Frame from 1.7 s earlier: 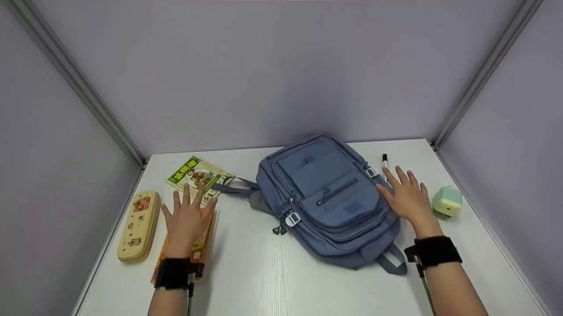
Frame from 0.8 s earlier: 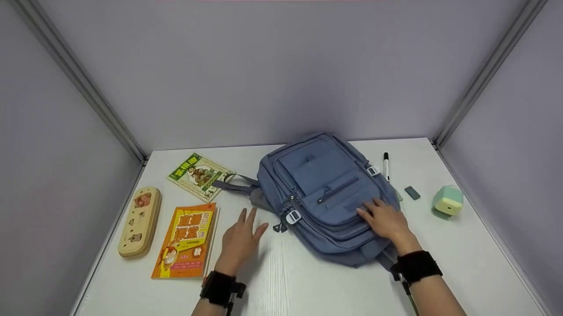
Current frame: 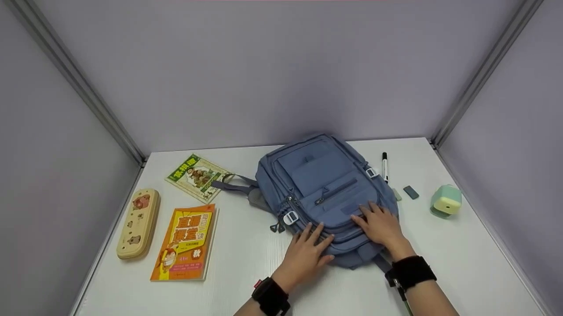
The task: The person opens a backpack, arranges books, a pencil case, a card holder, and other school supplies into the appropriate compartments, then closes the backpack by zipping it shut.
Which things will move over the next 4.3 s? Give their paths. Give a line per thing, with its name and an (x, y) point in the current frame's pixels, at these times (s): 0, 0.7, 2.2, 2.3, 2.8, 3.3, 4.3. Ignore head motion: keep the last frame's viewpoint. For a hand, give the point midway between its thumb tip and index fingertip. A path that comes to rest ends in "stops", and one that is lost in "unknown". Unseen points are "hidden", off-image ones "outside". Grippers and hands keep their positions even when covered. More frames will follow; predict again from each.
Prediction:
blue backpack: (325, 198) (313, 200) (299, 201) stops
left hand: (332, 245) (306, 243) (268, 230) (258, 225) (234, 202) (238, 211) (243, 225)
right hand: (355, 211) (339, 220) (326, 222) stops

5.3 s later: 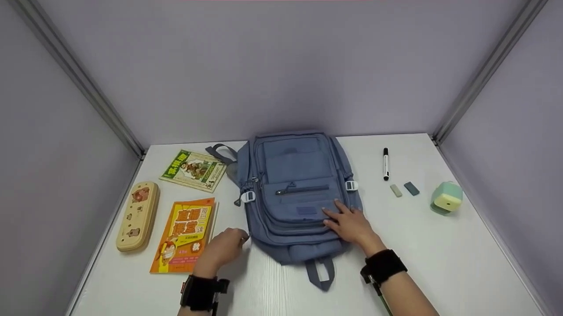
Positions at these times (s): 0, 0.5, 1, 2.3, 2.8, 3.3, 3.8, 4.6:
left hand: (240, 246) (247, 239) (248, 241) (292, 248) (288, 249) (288, 256) (283, 258) (280, 234)
right hand: (323, 217) (322, 217) (319, 226) (318, 220) (309, 237) (288, 245) (287, 251) (296, 248)

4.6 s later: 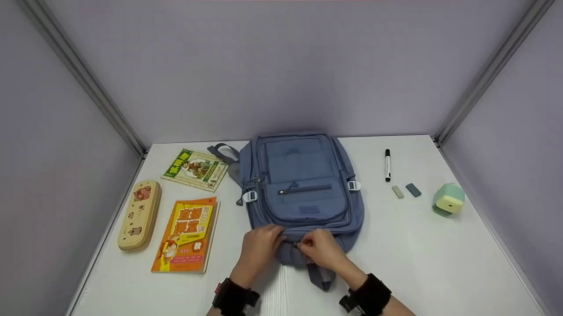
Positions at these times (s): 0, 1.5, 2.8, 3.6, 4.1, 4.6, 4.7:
left hand: (282, 234) (311, 232) (311, 225) stops
right hand: (299, 249) (330, 246) (360, 227) (362, 202) (361, 197) (362, 192) (354, 189)

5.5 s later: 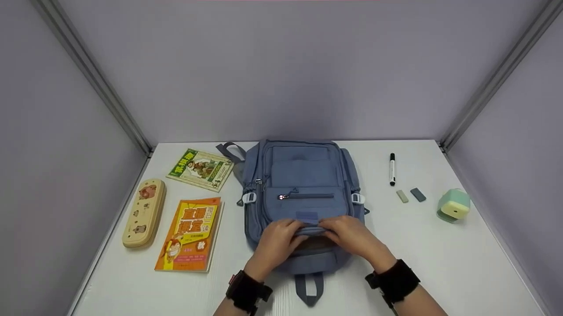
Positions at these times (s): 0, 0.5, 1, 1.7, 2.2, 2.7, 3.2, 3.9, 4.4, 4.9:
left hand: (304, 232) (281, 226) (265, 208) (264, 188) (252, 205) (260, 229) (258, 223) (193, 231) (186, 241) (187, 249)
right hand: (319, 231) (321, 227) (321, 220) (326, 193) (342, 172) (345, 162) (344, 154) (342, 159) stops

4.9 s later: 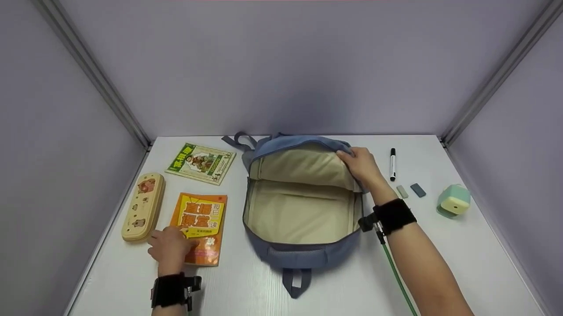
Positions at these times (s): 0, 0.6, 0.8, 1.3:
orange book: (194, 228) (205, 218) (209, 219) (206, 211)
left hand: (186, 243) (185, 222) (191, 225) (189, 213)

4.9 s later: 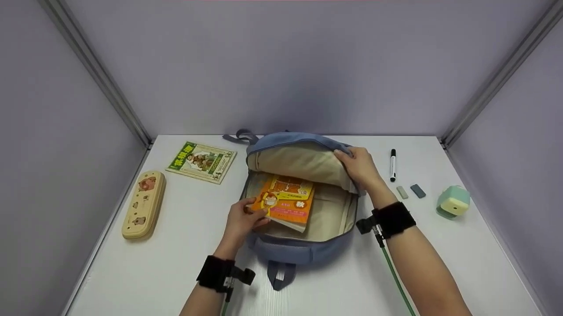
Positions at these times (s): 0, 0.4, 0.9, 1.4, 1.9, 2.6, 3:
orange book: (285, 201) (293, 198) (299, 194) stops
left hand: (260, 205) (267, 202) (275, 202) (254, 193) (230, 195) stops

